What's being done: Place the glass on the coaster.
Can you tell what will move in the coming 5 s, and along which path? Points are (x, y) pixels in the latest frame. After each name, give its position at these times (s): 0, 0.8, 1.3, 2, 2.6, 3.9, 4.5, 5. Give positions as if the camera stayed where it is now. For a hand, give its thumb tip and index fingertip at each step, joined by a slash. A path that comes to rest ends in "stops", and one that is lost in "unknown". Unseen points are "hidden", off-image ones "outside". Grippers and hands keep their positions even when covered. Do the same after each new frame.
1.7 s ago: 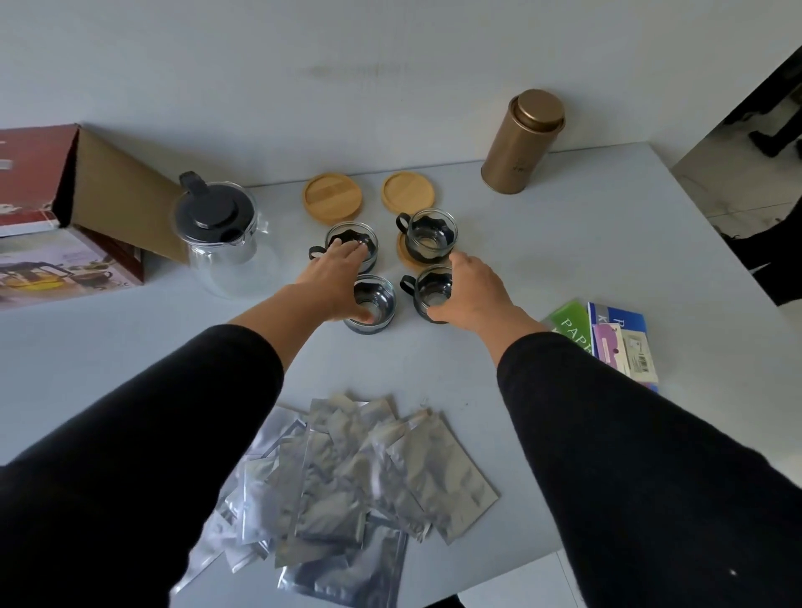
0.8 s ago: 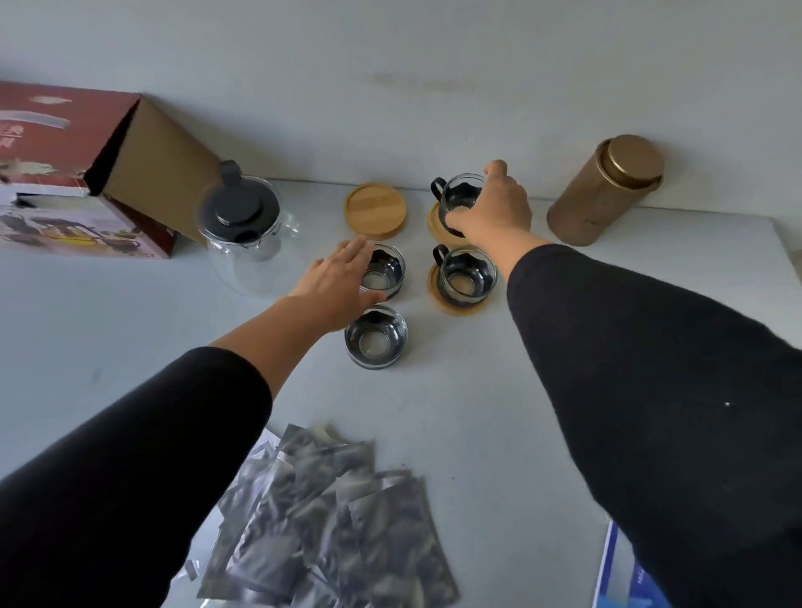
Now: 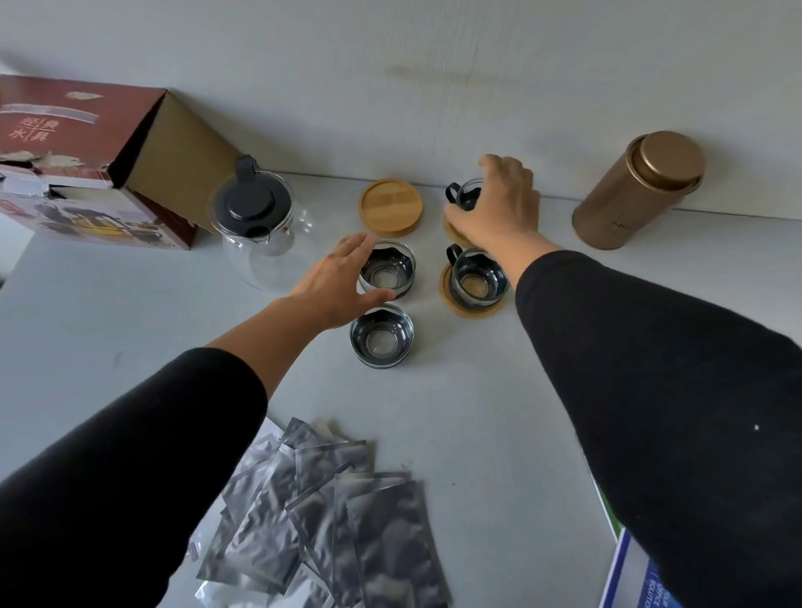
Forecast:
glass cup with black handle: (387, 270) (387, 270) (391, 254) (449, 250) (469, 373) (452, 353) stops
round bamboo coaster: (391, 206) (391, 206) (391, 206) (391, 206) (391, 206) (390, 207) (385, 258) (387, 276)
left hand: (394, 290)/(370, 230) (384, 280)/(349, 233) (374, 266)/(370, 255) (418, 269)/(417, 246) (455, 379)/(457, 358) (366, 206)/(366, 216) (340, 248)/(346, 261) (344, 264)/(343, 279)
right hand: (447, 206)/(483, 163) (376, 226)/(409, 193) (366, 226)/(386, 202) (470, 202)/(469, 204) (500, 342)/(500, 334) (413, 209)/(425, 195) (413, 243)/(421, 244) (411, 260)/(420, 260)

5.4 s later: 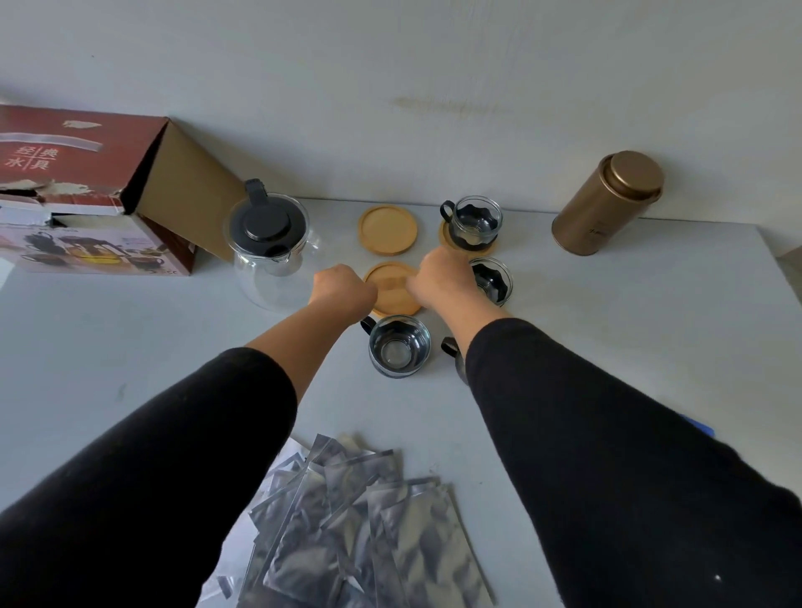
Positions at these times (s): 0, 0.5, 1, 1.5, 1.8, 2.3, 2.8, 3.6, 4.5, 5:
glass cup with black handle: (459, 359) (459, 359) (459, 359) (459, 359) (459, 359) (459, 359) (491, 369) (403, 294) (395, 280) (396, 283)
glass cup with black handle: (400, 345) (395, 355) (400, 230) (392, 216) stops
left hand: (362, 281)/(351, 301) (372, 339)/(366, 361) (369, 239)/(372, 246) (375, 217)/(379, 227) (367, 223)/(382, 232) (410, 268)/(416, 287) (465, 363)/(461, 383) (369, 300)/(397, 302) (359, 289)/(378, 282) (356, 289)/(375, 290)
right hand: (416, 277)/(421, 283) (413, 323)/(415, 314) (434, 206)/(429, 202) (422, 197)/(413, 194) (420, 198)/(410, 205) (487, 222)/(475, 224) (514, 349)/(522, 341) (444, 272)/(441, 264) (425, 259)/(431, 254) (426, 270)/(429, 268)

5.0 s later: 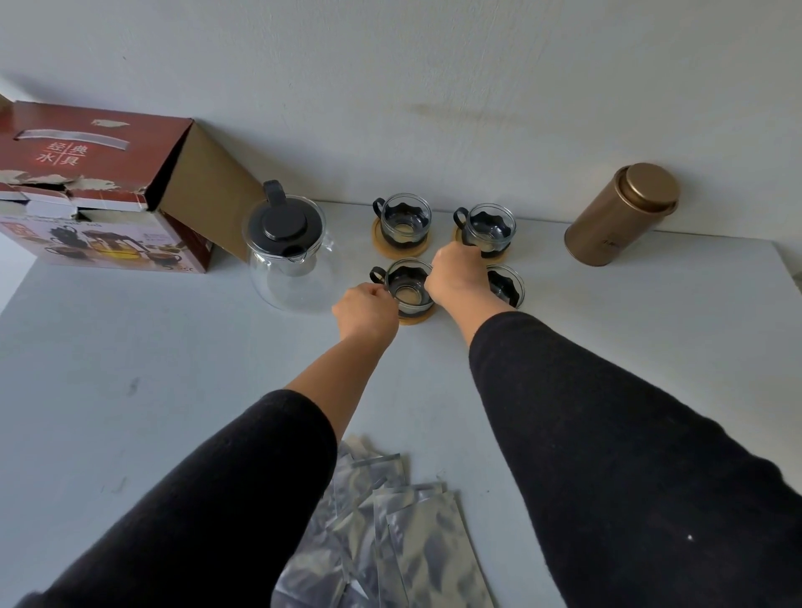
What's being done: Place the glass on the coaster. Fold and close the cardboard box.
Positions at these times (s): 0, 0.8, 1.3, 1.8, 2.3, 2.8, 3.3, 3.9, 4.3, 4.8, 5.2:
glass cup with black handle: (409, 287) (392, 289) stops
red cardboard box: (103, 188) (103, 188) (110, 190) (117, 187) (88, 191) (53, 186) (54, 196) (88, 223) (99, 220) (110, 217) (135, 220)
left hand: (369, 291)/(387, 293) (93, 178)/(146, 207) (8, 201)/(37, 221) outside outside outside outside outside outside outside outside
right hand: (439, 275)/(441, 273) (260, 110)/(271, 117) unknown

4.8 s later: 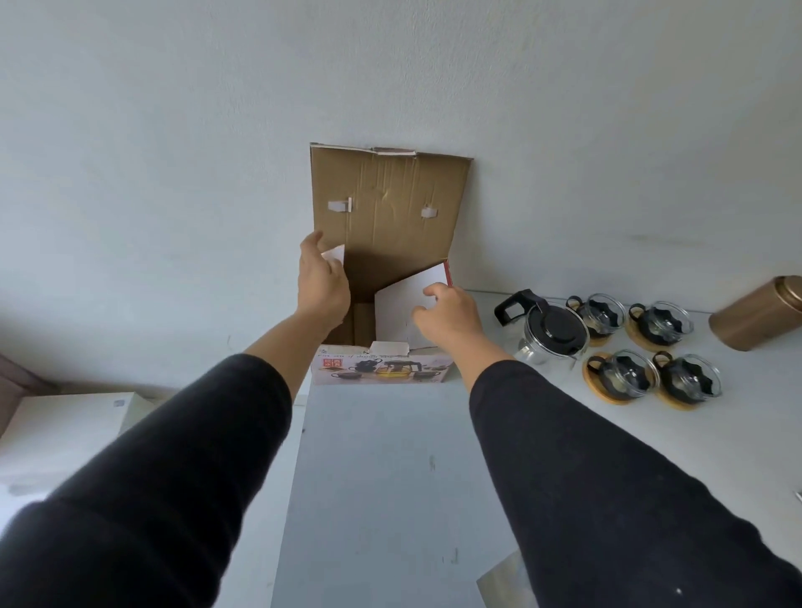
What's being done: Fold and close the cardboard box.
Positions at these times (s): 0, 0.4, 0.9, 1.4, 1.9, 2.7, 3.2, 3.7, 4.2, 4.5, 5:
red cardboard box: (382, 313) (384, 313) (382, 315) (387, 323) (384, 326) (382, 322) (381, 320) (380, 318) (381, 315) (395, 315) (406, 298)
left hand: (331, 257)/(323, 230) (327, 297)/(302, 251) (331, 292)/(309, 258) (330, 317)/(316, 300) (382, 362)/(362, 332) (371, 357)/(371, 353) (377, 349)/(336, 342) (379, 342)/(371, 346) (376, 332)/(283, 309) (392, 332)/(327, 316) (392, 309)/(344, 284)
right hand: (421, 306)/(427, 284) (447, 232)/(473, 209) (462, 161)/(473, 167) (463, 272)/(472, 267) (452, 331)/(447, 304) (446, 332)/(437, 322) (439, 332)/(429, 324) (439, 329)/(428, 325) (437, 334)/(435, 323) (446, 337)/(454, 307) (454, 313)/(459, 294)

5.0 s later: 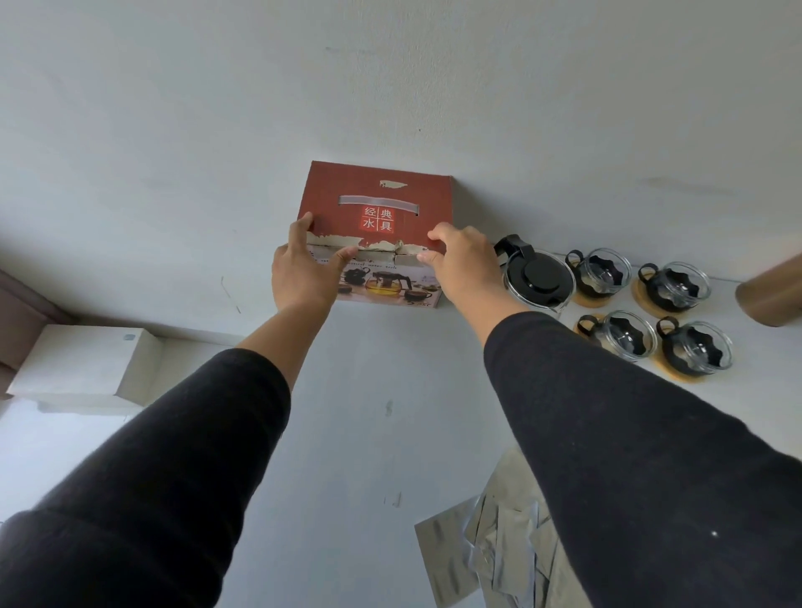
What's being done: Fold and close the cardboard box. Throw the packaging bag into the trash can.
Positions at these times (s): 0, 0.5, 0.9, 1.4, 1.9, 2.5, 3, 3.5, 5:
bunch of silver foil bags: (501, 539) (501, 539) (501, 539) (501, 539) (546, 542) (549, 526) (555, 525) (537, 515) outside
left hand: (352, 241)/(304, 212) (348, 236)/(304, 207) (367, 228)/(321, 190) (490, 352)/(449, 317) outside/(507, 469) outside/(562, 492) outside/(550, 473) (579, 560)/(502, 520) outside
right hand: (422, 251)/(433, 232) (417, 249)/(427, 232) (454, 252)/(466, 217) (589, 375)/(598, 344) (619, 569)/(662, 500) (619, 581)/(662, 511) (604, 556)/(653, 490) (567, 541)/(613, 485) outside

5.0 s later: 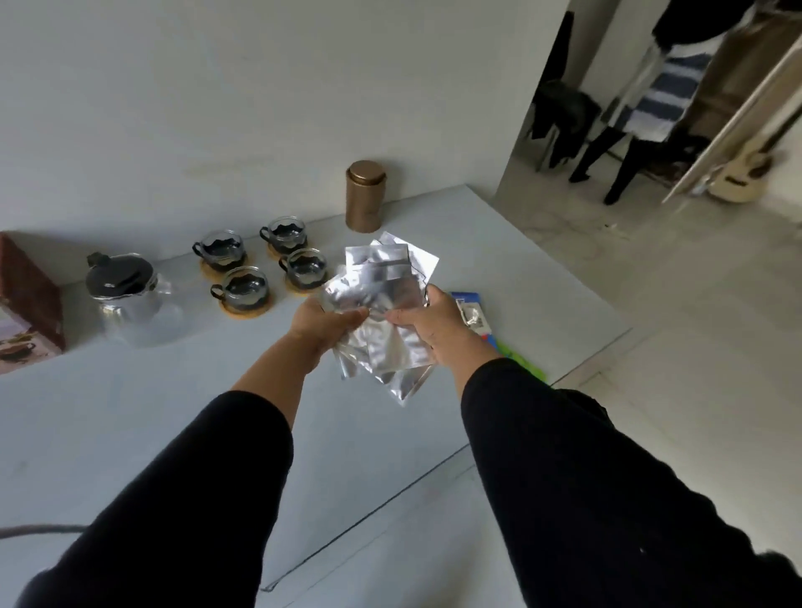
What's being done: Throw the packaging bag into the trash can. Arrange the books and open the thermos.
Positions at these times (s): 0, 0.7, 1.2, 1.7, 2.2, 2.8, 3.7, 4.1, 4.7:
bunch of silver foil bags: (382, 313) (700, 348) (640, 383) hidden hidden hidden hidden hidden hidden
stack of blue and green receipt books with small packet: (482, 332) (482, 332) (482, 332) (482, 332) (482, 332) (482, 332) (466, 342) (466, 342) (479, 339)
left hand: (367, 319)/(349, 311) (669, 338)/(623, 331) (628, 365)/(637, 381) (604, 384)/(588, 394) (660, 295)/(643, 314) (450, 302)/(444, 323) (439, 323)/(432, 332) (444, 336)/(431, 330) (445, 317)/(431, 317)
right hand: (378, 317)/(401, 298) (698, 363)/(701, 352) (637, 404)/(629, 394) (619, 417)/(619, 406) (696, 329)/(686, 319) (519, 312)/(514, 321) (471, 320)/(470, 314) (469, 322)/(477, 325) (477, 308)/(476, 313)

